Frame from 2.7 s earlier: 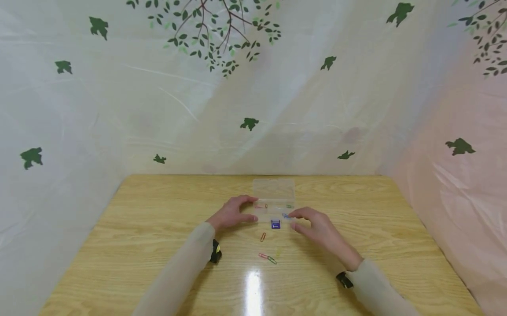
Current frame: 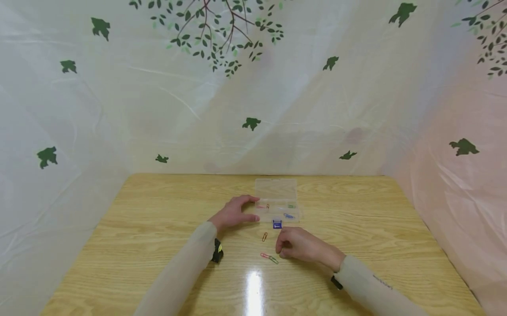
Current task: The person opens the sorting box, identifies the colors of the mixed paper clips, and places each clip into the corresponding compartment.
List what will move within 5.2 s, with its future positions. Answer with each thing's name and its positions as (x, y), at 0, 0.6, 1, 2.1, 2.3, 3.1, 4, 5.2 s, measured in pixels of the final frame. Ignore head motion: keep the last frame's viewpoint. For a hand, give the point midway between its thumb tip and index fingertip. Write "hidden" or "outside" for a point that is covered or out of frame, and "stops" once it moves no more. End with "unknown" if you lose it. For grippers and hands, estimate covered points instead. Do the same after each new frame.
yellow paper clip: hidden hidden (276, 238) (271, 212) (269, 209) hidden hidden (267, 210)
right hand: (280, 253) (278, 247) (278, 239) (273, 211) (271, 209) (268, 206) (270, 212) (265, 231)

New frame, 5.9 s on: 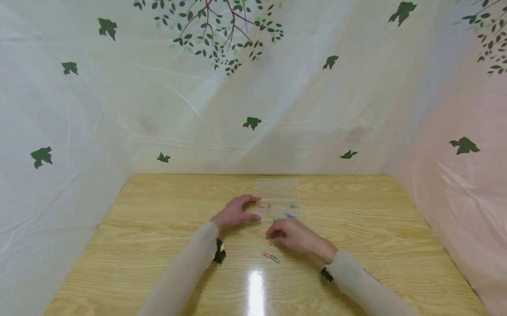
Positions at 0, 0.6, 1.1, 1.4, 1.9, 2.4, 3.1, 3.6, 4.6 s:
red paper clip: (272, 241) (272, 241) (272, 241) (273, 241) (273, 241) (275, 237) (274, 226) (275, 219) (273, 203)
right hand: (271, 239) (273, 241) (274, 241) (275, 243) (276, 241) (277, 237) (277, 226) (276, 219) (277, 204)

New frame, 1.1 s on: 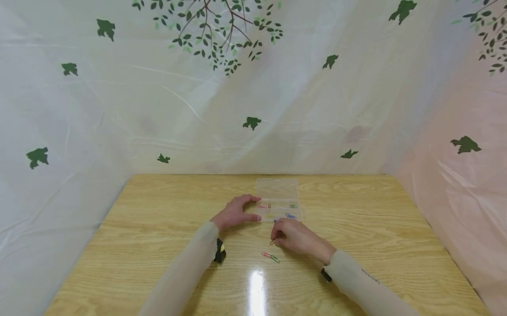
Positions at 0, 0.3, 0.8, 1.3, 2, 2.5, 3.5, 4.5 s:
red paper clip: (273, 241) (273, 242) (273, 241) (275, 238) (275, 226) (275, 219) (274, 203) (273, 202)
right hand: (274, 242) (275, 243) (277, 241) (277, 238) (277, 226) (277, 219) (277, 204) (275, 201)

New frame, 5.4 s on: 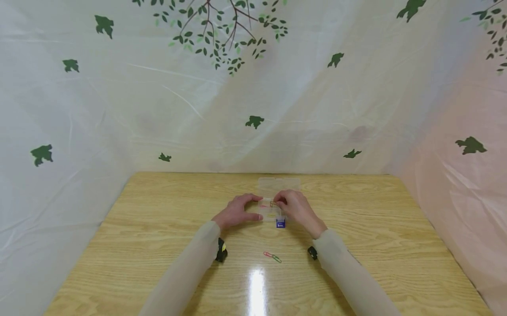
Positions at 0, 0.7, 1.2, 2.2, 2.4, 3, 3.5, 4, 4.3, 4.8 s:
right hand: (276, 203) (278, 204) (280, 207) (275, 229) (274, 234) (274, 244) (274, 252) (274, 256) stops

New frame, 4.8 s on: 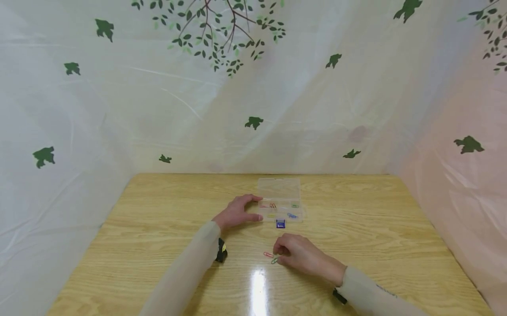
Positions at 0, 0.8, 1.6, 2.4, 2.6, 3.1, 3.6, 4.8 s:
green paper clip: (275, 260) (274, 261) (278, 254) (281, 238) (281, 235) (283, 229) (285, 222) (293, 206)
right hand: (277, 257) (277, 261) (280, 251) (284, 238) (285, 235) (286, 229) (286, 222) (296, 205)

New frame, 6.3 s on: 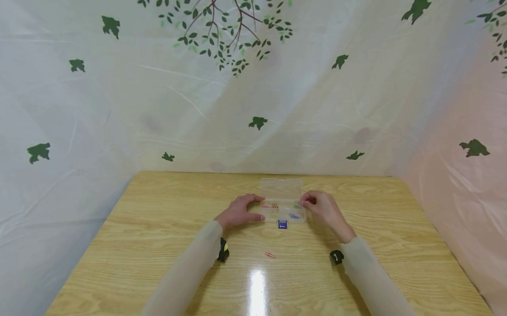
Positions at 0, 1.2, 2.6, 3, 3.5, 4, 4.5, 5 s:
right hand: (302, 203) (302, 205) (288, 219) (280, 228) (272, 239) (268, 244) (267, 248) (270, 255)

